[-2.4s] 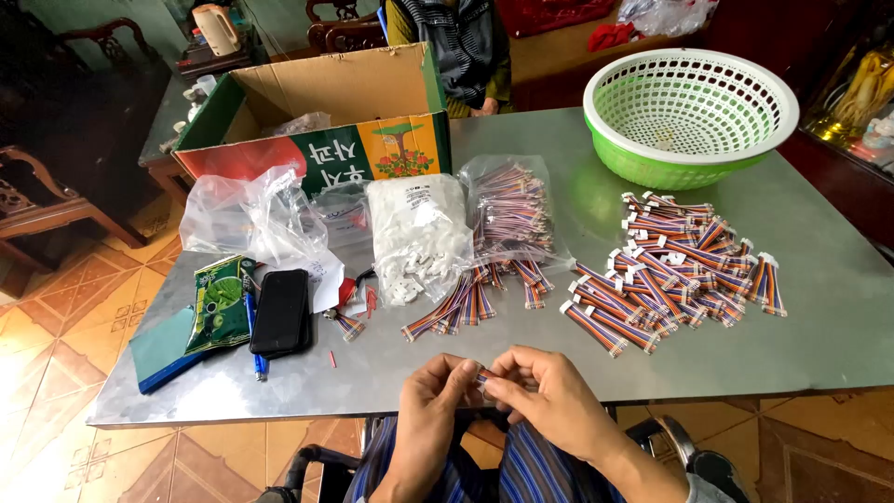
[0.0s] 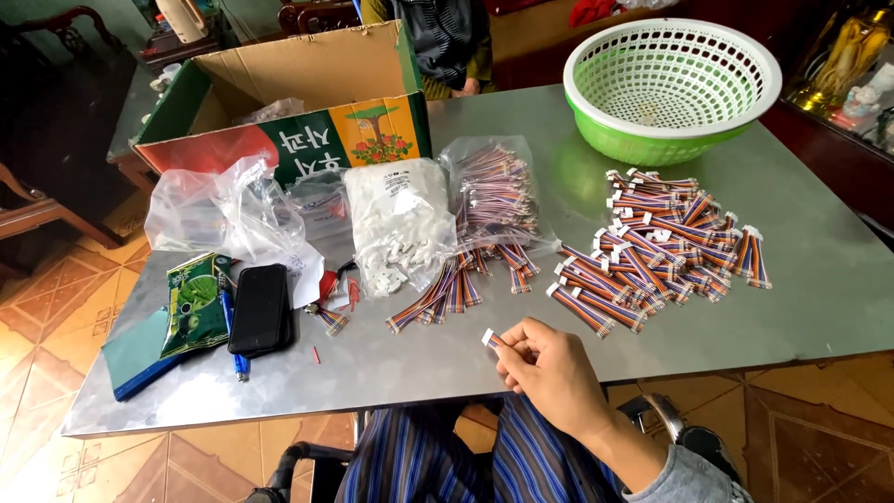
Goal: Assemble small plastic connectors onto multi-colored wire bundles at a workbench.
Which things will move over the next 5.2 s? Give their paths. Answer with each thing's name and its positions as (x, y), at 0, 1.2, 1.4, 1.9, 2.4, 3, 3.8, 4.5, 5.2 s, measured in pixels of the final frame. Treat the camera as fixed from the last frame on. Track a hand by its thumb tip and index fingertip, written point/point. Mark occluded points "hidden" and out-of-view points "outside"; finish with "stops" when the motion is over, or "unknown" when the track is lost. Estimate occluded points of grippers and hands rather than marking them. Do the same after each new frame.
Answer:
multi-colored wire bundle with white connector: (501, 348) (506, 383) (484, 362) (557, 303) (583, 291) hidden hidden hidden hidden
multi-colored wire bundle: (413, 310) (413, 310) (413, 310) (413, 310) (397, 302) (481, 334) (488, 380) (484, 391) (474, 366)
left hand: (477, 493)/outside (477, 350)/(475, 368) (473, 346)/(473, 360) (419, 332)/(409, 295) (386, 322)/(385, 291) (481, 361)/(452, 322) (478, 407)/(470, 356) (480, 363)/(479, 372) (466, 346)/(463, 355)
right hand: (493, 348)/(503, 363) (485, 361)/(494, 381) (481, 366)/(488, 381) (544, 303)/(548, 307) (579, 296)/(584, 295) (472, 361)/(473, 367) (475, 362)/(484, 370) (468, 374)/(485, 393) (476, 356)/(478, 374)

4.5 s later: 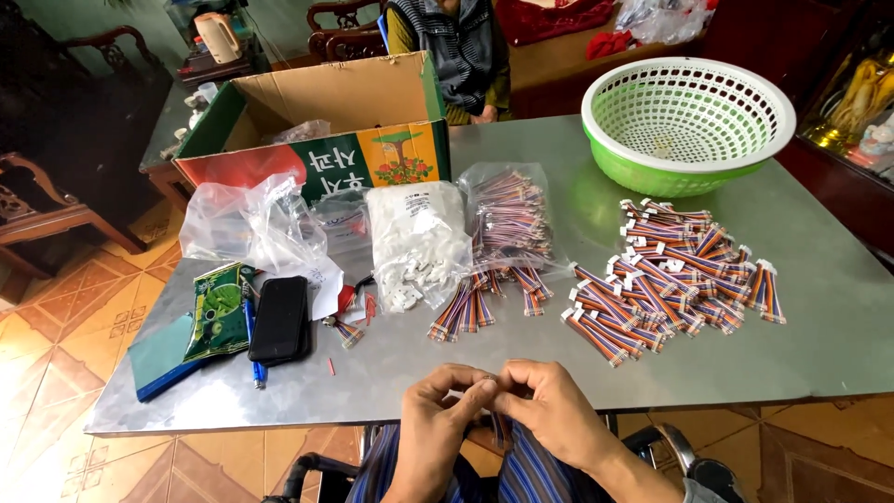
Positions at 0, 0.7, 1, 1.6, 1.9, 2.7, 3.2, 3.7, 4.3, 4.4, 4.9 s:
multi-colored wire bundle: (496, 408) (487, 383) (505, 357) (502, 358) (501, 360) (498, 378) (498, 379) (501, 382) (521, 400) (519, 398) (504, 385)
left hand: (492, 382)/(491, 390) (478, 364)/(476, 373) (463, 339)/(453, 331) (406, 314)/(404, 318) (406, 335)/(411, 340) (475, 367)/(481, 362) (479, 367)/(484, 362) (483, 375)/(489, 369) (491, 393)/(496, 378) (488, 391)/(495, 378) (485, 384)/(490, 375)
right hand: (480, 391)/(496, 411) (489, 374)/(490, 391) (501, 361)/(501, 374) (498, 360)/(506, 379) (497, 362)/(504, 381) (500, 377)/(504, 396) (501, 380)/(504, 393) (501, 382)/(515, 404) (506, 394)/(513, 414) (504, 394)/(514, 411) (502, 383)/(515, 404)

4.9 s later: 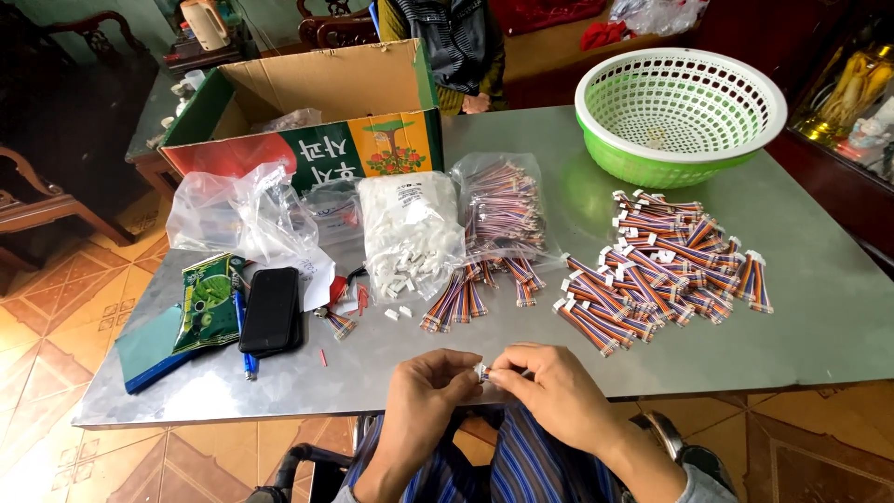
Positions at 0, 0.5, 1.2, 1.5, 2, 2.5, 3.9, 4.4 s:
left hand: (477, 373)/(482, 365) (476, 371)/(483, 361) (476, 369)/(482, 362) (478, 367)/(482, 361) (473, 370)/(480, 362) (475, 363)/(482, 355) (466, 351)/(468, 374) (475, 351)/(478, 372)
right hand: (494, 372)/(506, 393) (490, 380)/(505, 391) (485, 376)/(494, 390) (488, 371)/(493, 383) (484, 370)/(483, 381) (483, 375)/(488, 385) (473, 374)/(484, 387) (483, 366)/(487, 383)

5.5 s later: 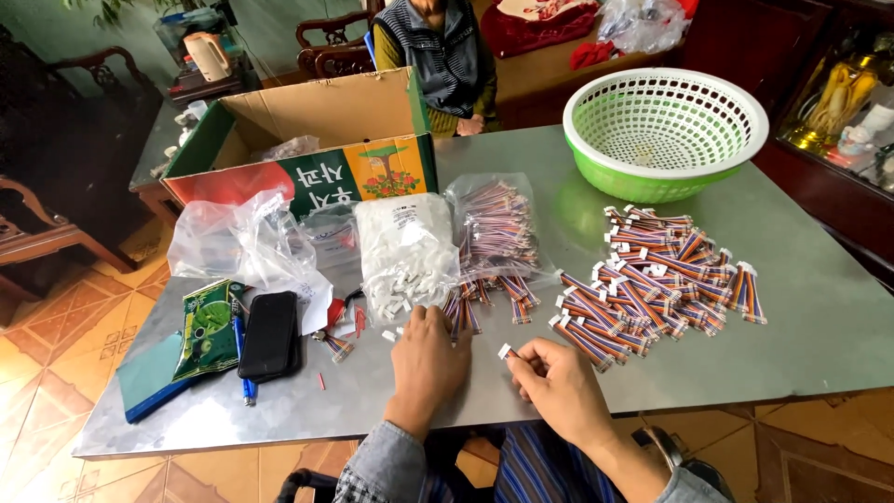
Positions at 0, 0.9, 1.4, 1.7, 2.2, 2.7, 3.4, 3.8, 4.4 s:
multi-colored wire bundle: (520, 361) (512, 395) (503, 375) (572, 323) (570, 344) stops
multi-colored wire bundle: hidden hidden hidden (459, 346) (484, 366) (489, 390) (484, 412) (482, 403) (493, 363)
small white plastic connector: (504, 351) (491, 367) (494, 370) (549, 316) (538, 325) stops
left hand: (469, 330)/(445, 331) (487, 360)/(488, 375) (487, 363)/(486, 383) (469, 381)/(452, 380) (482, 397)/(454, 387) (491, 421)/(465, 410) (475, 386)/(473, 385) (481, 386)/(473, 392) (415, 344)/(413, 322)
right hand: (510, 360)/(520, 381) (496, 369)/(503, 385) (493, 376)/(504, 391) (556, 316)/(564, 307) (476, 392)/(473, 388) (476, 385)/(489, 401) (471, 404)/(489, 416) (477, 402)/(503, 418) (491, 368)/(490, 377)

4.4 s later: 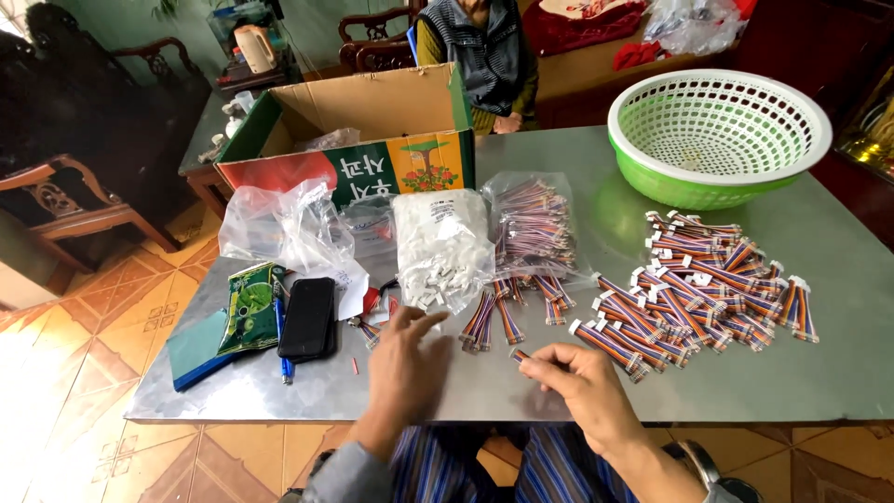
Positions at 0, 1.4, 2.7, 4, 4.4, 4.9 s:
multi-colored wire bundle: (527, 361) (523, 373) (524, 377) (526, 381) (518, 378) (518, 379)
left hand: (449, 336)/(447, 315) (499, 364)/(506, 357) (502, 377)/(508, 368) (505, 378)/(514, 370) (500, 369)/(505, 368) (496, 366)/(507, 378)
right hand: (524, 365)/(523, 375) (521, 375)/(520, 388) (520, 374)/(526, 396) (514, 386)/(519, 398) (513, 377)/(518, 388) (509, 378)/(512, 392)

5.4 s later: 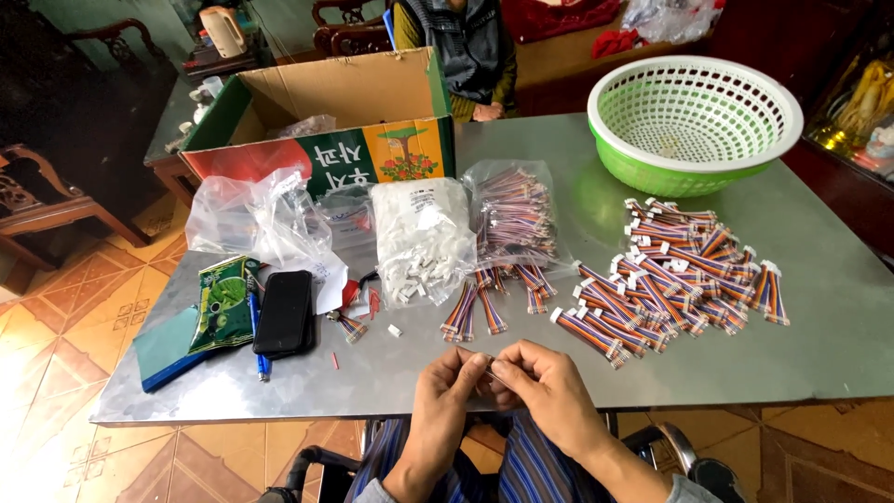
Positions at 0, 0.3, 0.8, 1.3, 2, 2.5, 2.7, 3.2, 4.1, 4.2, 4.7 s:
multi-colored wire bundle: (496, 370) (499, 369) (501, 366) (538, 347) (547, 333) (581, 305) (575, 311) stops
multi-colored wire bundle: hidden hidden hidden hidden (450, 290) (491, 321) (503, 328) (511, 349) (505, 356) (498, 355) (492, 393)
small white plastic connector: hidden hidden hidden (518, 337) (523, 327) (563, 295) stops
left hand: (481, 356)/(485, 377) (478, 355)/(482, 373) (487, 357)/(489, 374) (457, 330)/(450, 303) (432, 307)/(459, 316) (472, 342)/(506, 341) (489, 357)/(519, 347) (516, 388)/(492, 369) (499, 383)/(501, 398) (495, 383)/(497, 399) (488, 378)/(485, 373)
right hand: (494, 365)/(494, 380) (488, 371)/(493, 386) (494, 370)/(501, 389) (524, 348)/(530, 366) (532, 336)/(528, 333) (579, 297)/(575, 292) (531, 333)/(526, 329) (503, 360)/(515, 382) (493, 364)/(497, 376) (488, 370)/(490, 382) (479, 383)/(486, 399)

